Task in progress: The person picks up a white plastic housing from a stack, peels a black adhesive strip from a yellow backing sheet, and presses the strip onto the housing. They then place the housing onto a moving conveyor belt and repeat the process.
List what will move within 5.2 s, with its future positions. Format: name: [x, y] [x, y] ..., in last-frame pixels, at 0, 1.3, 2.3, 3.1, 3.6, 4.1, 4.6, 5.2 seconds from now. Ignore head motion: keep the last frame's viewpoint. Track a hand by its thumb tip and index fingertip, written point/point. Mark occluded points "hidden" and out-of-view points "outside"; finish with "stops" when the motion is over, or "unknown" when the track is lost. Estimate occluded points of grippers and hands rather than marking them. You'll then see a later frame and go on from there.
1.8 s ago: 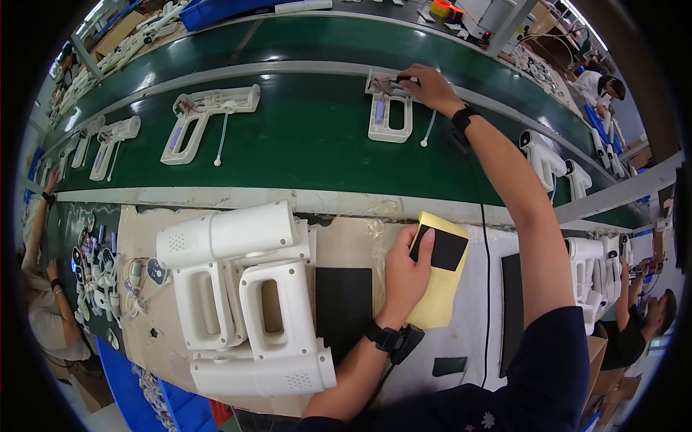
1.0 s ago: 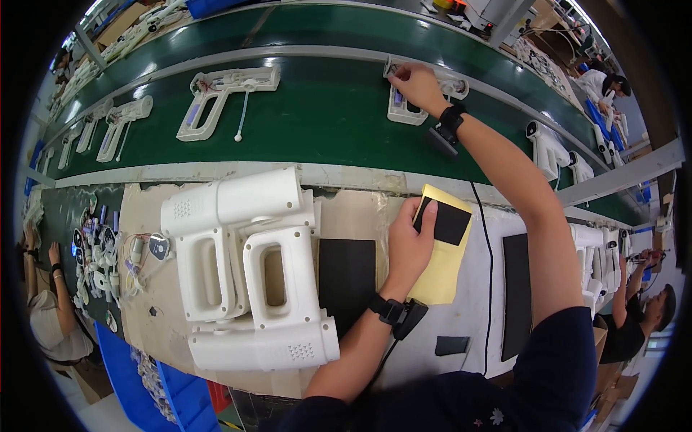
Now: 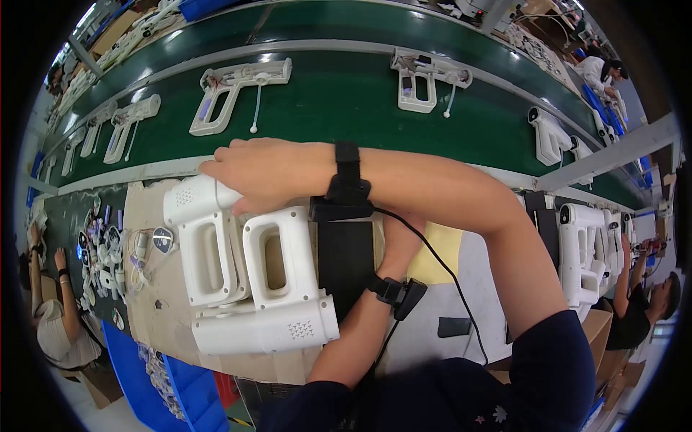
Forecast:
yellow backing sheet: [437, 251] [438, 224] [439, 227] [435, 228] [445, 258] [472, 276] stops
white housing cover: [211, 205] [443, 74] [454, 82] [459, 93] [485, 126] [532, 160] [568, 197] [563, 178]
white housing with wiring and tube: [424, 73] [424, 73] [463, 80] [469, 93] [527, 165] [604, 269] [622, 286] [614, 255]
left hand: [418, 198]/[416, 187] [426, 187]/[423, 186] [427, 191]/[425, 191] [424, 190]/[420, 189] [458, 211]/[438, 183] [497, 240]/[478, 206] [535, 260]/[514, 237] [537, 230]/[513, 212]
right hand: [240, 208]/[213, 173] [462, 78]/[449, 53] [473, 78]/[465, 67] [472, 94]/[478, 97] [491, 129]/[479, 138] [553, 176]/[514, 151] [582, 199]/[561, 180] [573, 168]/[553, 149]

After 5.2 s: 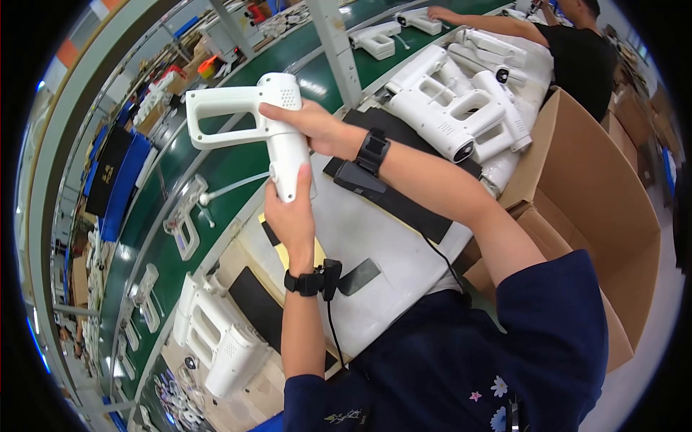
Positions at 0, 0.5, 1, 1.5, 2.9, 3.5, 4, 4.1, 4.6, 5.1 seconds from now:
white housing cover: [272, 119] [284, 125] [266, 142] [393, 58] [453, 58] [437, 65] stops
white housing with wiring and tube: [275, 124] [286, 131] [267, 148] [393, 67] [452, 64] [437, 72] stops
left hand: [305, 165]/[293, 172] [292, 171]/[302, 169] [284, 178]/[293, 181] [274, 192]/[279, 186] [265, 203]/[270, 200] unknown
right hand: [262, 108]/[263, 109] [278, 141]/[280, 136] [263, 169]/[263, 174] [393, 65]/[398, 77] [450, 53]/[467, 63] [422, 75]/[441, 70] [285, 213]/[271, 187] [275, 225]/[255, 188] [289, 222]/[270, 199] [291, 205]/[269, 180]

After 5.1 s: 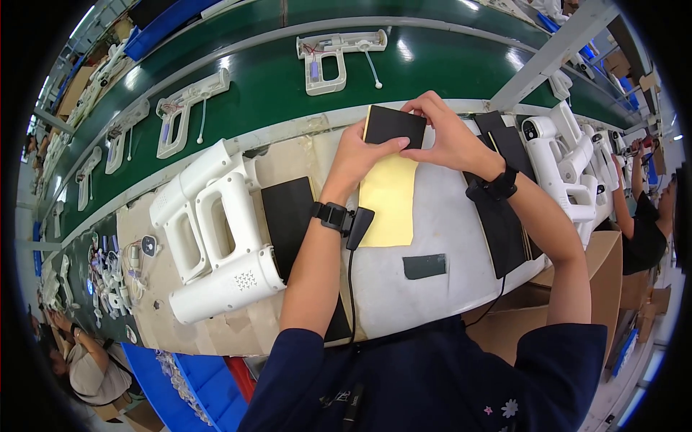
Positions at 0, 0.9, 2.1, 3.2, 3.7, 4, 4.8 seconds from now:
yellow backing sheet: [389, 181] [373, 162] [375, 158] [378, 174] [371, 162] stops
white housing cover: [182, 194] [182, 194] [182, 194] [177, 76] [397, 27] [390, 36] [405, 42]
black adhesive strip: hidden [360, 103] [352, 59] hidden [376, 59] hidden hidden
left hand: [403, 139]/[391, 119] [375, 125]/[364, 116] [375, 121]/[366, 113] [361, 126]/[356, 123] [368, 121]/[358, 121] stops
right hand: [408, 152]/[406, 111] [378, 109]/[369, 108] [345, 57]/[355, 55] [214, 92]/[204, 62] [424, 36]/[405, 16] [419, 44]/[400, 23] [407, 25]/[412, 28]

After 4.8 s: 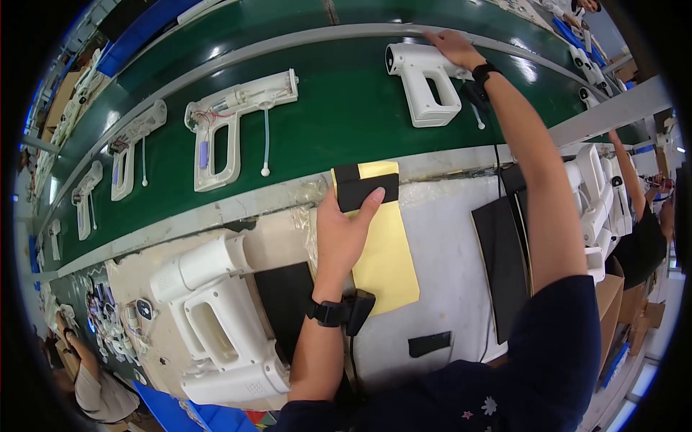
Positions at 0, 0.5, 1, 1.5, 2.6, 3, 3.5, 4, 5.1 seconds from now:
yellow backing sheet: [379, 238] [375, 236] [384, 235] [386, 229] [381, 224] [380, 222] [389, 216] [391, 206] [400, 245]
white housing cover: [426, 69] [397, 85] stops
white housing cover: [232, 367] [232, 367] [232, 367] [232, 367] [232, 367] [232, 367] [232, 367] [235, 365] [333, 79]
black adhesive strip: hidden hidden [273, 208] [229, 98] [204, 133] [204, 133] [204, 133] [204, 133] hidden
black adhesive strip: hidden hidden hidden hidden [310, 97] [272, 132] [278, 126] [278, 126] hidden
left hand: [380, 190]/[366, 183] [358, 180]/[353, 170] [377, 178]/[369, 164] [371, 175]/[365, 165] [349, 170]/[347, 166] [353, 172]/[350, 167] [357, 164]/[350, 157] [362, 161]/[351, 157] [390, 187]/[391, 181]
right hand: [422, 35]/[426, 37] [420, 32]/[412, 24] [354, 149]/[340, 145] [257, 84]/[253, 72] [321, 108]/[307, 98] [283, 116]/[260, 128] [294, 135]/[268, 147] [272, 321]/[237, 328] [377, 69]/[345, 38]

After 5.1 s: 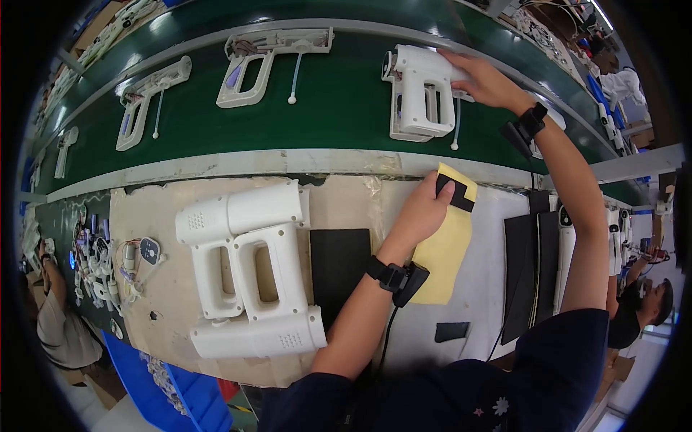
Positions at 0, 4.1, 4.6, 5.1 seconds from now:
yellow backing sheet: [446, 235] [431, 219] [447, 219] [431, 220]
white housing cover: [425, 78] [532, 127] stops
left hand: [452, 183]/[448, 179] [440, 165]/[437, 160] [435, 167]/[434, 165] [450, 164]/[449, 157]

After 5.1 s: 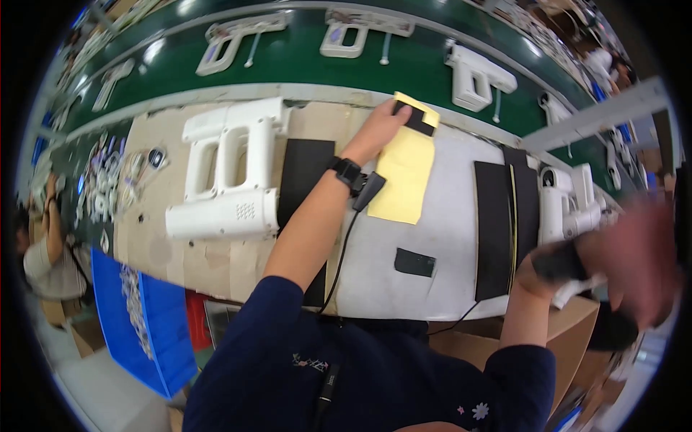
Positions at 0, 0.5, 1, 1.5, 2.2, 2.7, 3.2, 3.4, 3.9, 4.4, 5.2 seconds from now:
yellow backing sheet: [404, 160] [412, 158] [414, 146] [414, 146] [414, 146] [410, 140] [411, 140] [410, 141] [418, 138] [409, 155] [410, 155]
white housing cover: [232, 203] [232, 203] [232, 203] [232, 203] [232, 203] [232, 203] [232, 203] [232, 203] [235, 197] [399, 97] [466, 33]
black adhesive strip: hidden [415, 89] outside outside outside outside outside outside outside outside hidden
black adhesive strip: hidden hidden hidden hidden [396, 98] [391, 43] [399, 48] [406, 48] [424, 49] stops
left hand: [420, 105]/[423, 105] [403, 100]/[410, 105] [396, 96]/[395, 99] [393, 95]/[394, 99] [389, 94]/[388, 100] [393, 92]/[391, 97] [395, 90]/[393, 96] [393, 92]/[389, 93] [412, 88]/[395, 87] [387, 91]/[401, 87] [415, 106]/[422, 111]
right hand: [641, 167]/[649, 136] [426, 124]/[428, 108] [403, 22]/[405, 14] [394, 27]/[394, 18] [402, 97]/[390, 93] [409, 46]/[386, 42] [416, 53]/[391, 44] [420, 56]/[394, 46] [291, 160]/[261, 164] [421, 148]/[421, 125] [488, 49]/[488, 23]

